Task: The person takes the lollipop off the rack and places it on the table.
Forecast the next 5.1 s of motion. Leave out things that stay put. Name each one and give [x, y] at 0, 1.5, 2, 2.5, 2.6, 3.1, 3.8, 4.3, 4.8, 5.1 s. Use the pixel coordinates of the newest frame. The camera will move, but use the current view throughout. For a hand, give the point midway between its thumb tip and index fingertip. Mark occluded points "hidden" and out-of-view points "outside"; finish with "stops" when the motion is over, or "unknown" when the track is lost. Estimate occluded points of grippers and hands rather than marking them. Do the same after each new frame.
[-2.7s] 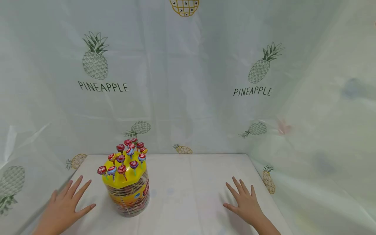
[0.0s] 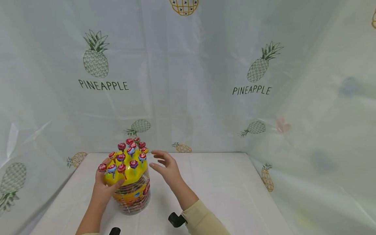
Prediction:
blue wrapped lollipop: [142, 157] [156, 152] [168, 161] [168, 174] [168, 177] [167, 184] stops
right hand: [150, 159] [155, 153] [168, 164] [167, 176] [167, 178] [166, 187] [167, 189] [167, 189] [168, 189] [171, 188]

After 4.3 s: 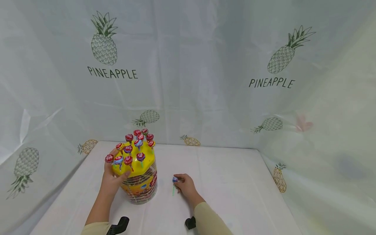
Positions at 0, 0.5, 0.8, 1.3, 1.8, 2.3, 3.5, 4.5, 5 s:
orange wrapped lollipop: [151, 144] [151, 144] [151, 144] [151, 144] [151, 144] [151, 144] [171, 149] [180, 170] [180, 179]
right hand: [174, 183] [175, 184] [178, 182] [171, 166] [157, 154] [148, 151] [169, 154] [179, 175] [179, 184]

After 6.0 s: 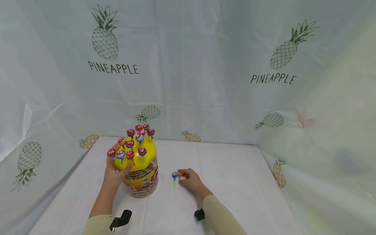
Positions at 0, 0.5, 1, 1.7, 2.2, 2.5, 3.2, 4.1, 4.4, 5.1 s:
dark red wrapped lollipop: [151, 132] [151, 132] [151, 132] [151, 132] [151, 132] [151, 132] [152, 132] [170, 141] [176, 149] [185, 164]
right hand: [178, 179] [179, 179] [179, 179] [179, 165] [163, 145] [154, 140] [147, 140] [168, 147] [174, 155] [183, 170]

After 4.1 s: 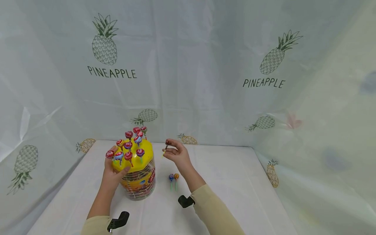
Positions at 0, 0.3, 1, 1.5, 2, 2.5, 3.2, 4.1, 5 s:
dark red wrapped lollipop: [167, 143] [172, 151] [181, 166] [182, 174] stops
right hand: [165, 148] [171, 156] [179, 172] [181, 181] [181, 181] [181, 181] [181, 181] [183, 177] [157, 157]

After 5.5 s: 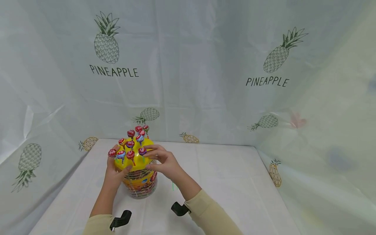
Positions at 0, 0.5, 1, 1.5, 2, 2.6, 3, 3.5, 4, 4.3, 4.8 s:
purple wrapped lollipop: [142, 151] [142, 150] [156, 147] [172, 156] [183, 164] [190, 174] [192, 175] [190, 176] stops
right hand: [144, 162] [140, 161] [154, 156] [171, 163] [183, 171] [189, 179] [189, 181] [188, 181] [187, 180] [187, 179] [187, 161]

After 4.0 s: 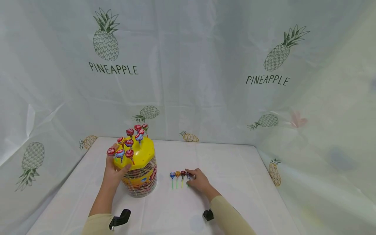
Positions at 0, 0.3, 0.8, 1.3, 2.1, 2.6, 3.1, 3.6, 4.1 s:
green wrapped lollipop: [145, 127] [145, 127] [145, 127] [145, 127] [145, 127] [146, 127] [147, 127] [151, 123] [171, 133]
right hand: [186, 178] [187, 178] [187, 160] [167, 148] [145, 137] [143, 133] [144, 132] [149, 128] [170, 137]

